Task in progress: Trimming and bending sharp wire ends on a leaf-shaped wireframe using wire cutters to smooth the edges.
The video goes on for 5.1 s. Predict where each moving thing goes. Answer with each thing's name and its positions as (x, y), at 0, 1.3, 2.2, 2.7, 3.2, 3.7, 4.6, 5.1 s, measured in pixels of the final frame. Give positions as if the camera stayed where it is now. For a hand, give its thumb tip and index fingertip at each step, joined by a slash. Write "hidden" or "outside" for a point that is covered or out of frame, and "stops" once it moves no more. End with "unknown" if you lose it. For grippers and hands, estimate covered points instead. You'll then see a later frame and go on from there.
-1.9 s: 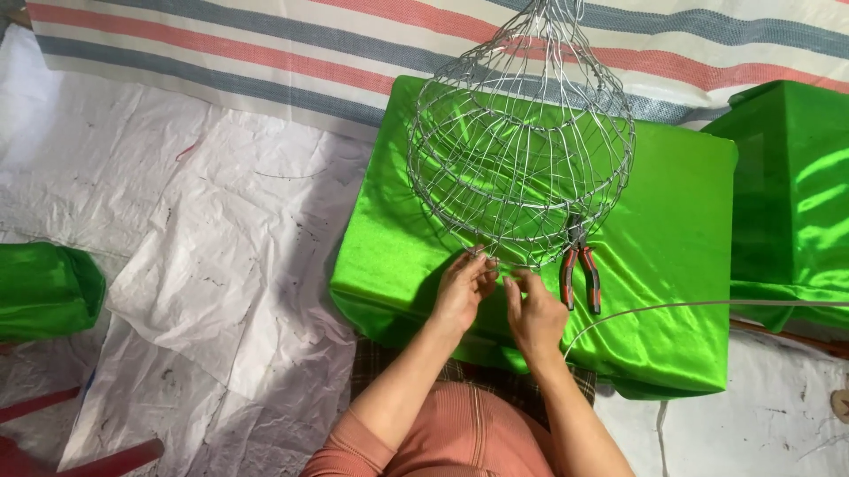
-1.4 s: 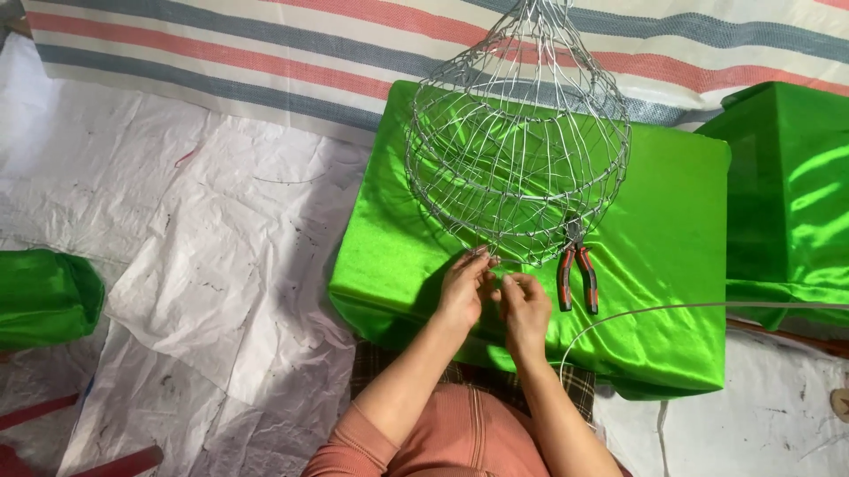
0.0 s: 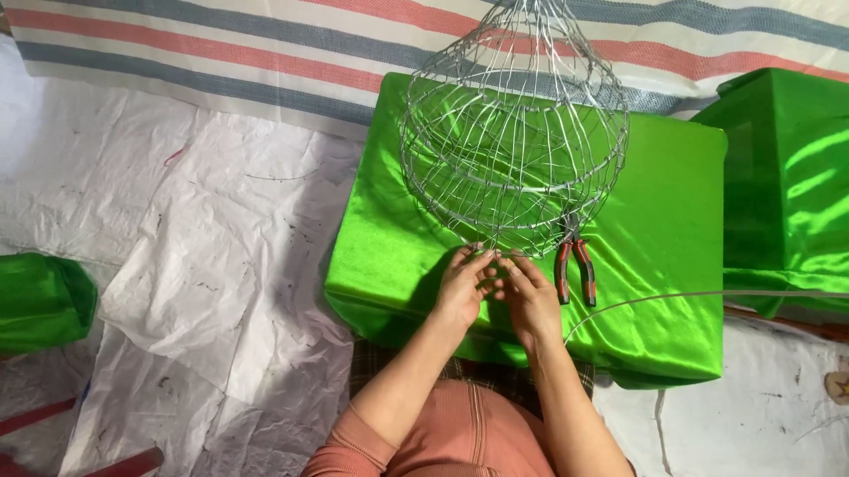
silver wire basket frame: (513, 138) (506, 150) (505, 150) (507, 154) (507, 153) (516, 146) (499, 134) (499, 138)
left hand: (493, 251)/(481, 250) (483, 262)/(480, 261) (477, 262)/(480, 258) (456, 269)/(461, 257) (414, 187)/(393, 158) (587, 60)/outside (548, 108)/(494, 22) (555, 120)/(502, 32)
right hand: (509, 269)/(510, 255) (508, 261)/(492, 263) (503, 266)/(486, 267) (487, 297)/(494, 268) (527, 286)/(534, 268) (536, 269)/(538, 257) (501, 271)/(523, 242) (499, 266)/(515, 245)

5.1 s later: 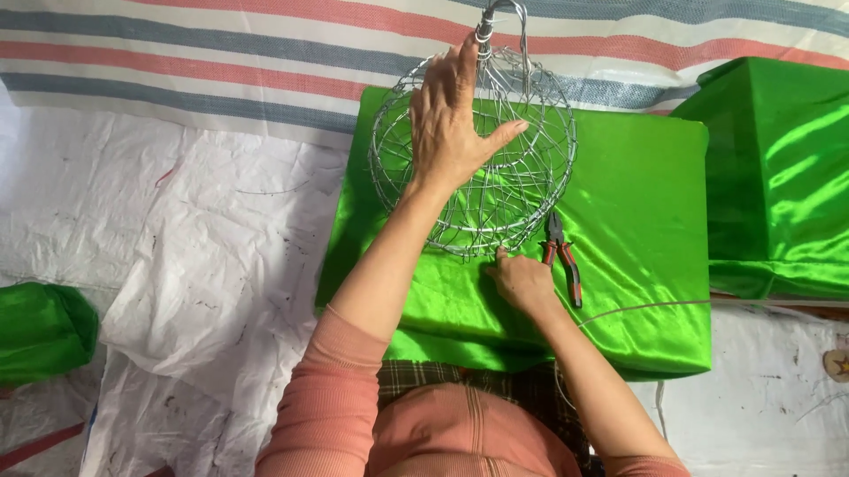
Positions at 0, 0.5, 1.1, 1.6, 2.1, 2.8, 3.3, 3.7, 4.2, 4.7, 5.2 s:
left hand: (526, 128)/(464, 48) (522, 125)/(457, 46) (517, 118)/(464, 44) (424, 267)/(420, 253) (440, 266)/(436, 246) (446, 262)/(445, 249) (486, 246)/(468, 240) (488, 242)/(463, 245) (480, 250)/(470, 234) (516, 226)/(527, 223) (512, 224)/(528, 225)
right hand: (487, 269)/(502, 247) (489, 275)/(504, 242) (483, 276)/(501, 242) (476, 279)/(478, 263) (467, 265)/(470, 255) (476, 267)/(477, 251) (485, 244)/(469, 246) (482, 248)/(467, 251) (501, 248)/(501, 231) (504, 236)/(508, 232) (506, 234)/(508, 229)

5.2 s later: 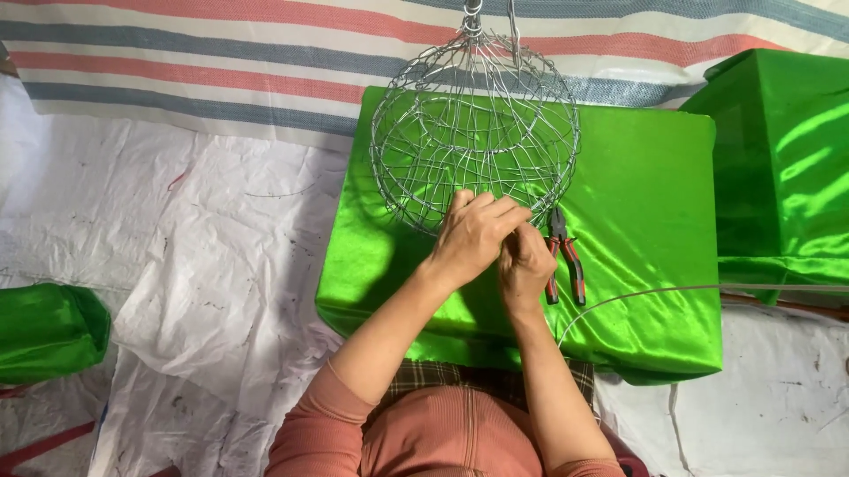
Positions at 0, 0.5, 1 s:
left hand: (511, 216)/(527, 217) (508, 218)/(538, 195) (506, 215)/(542, 188)
right hand: (507, 228)/(509, 223) (516, 243)/(515, 225) (497, 240)/(495, 234)

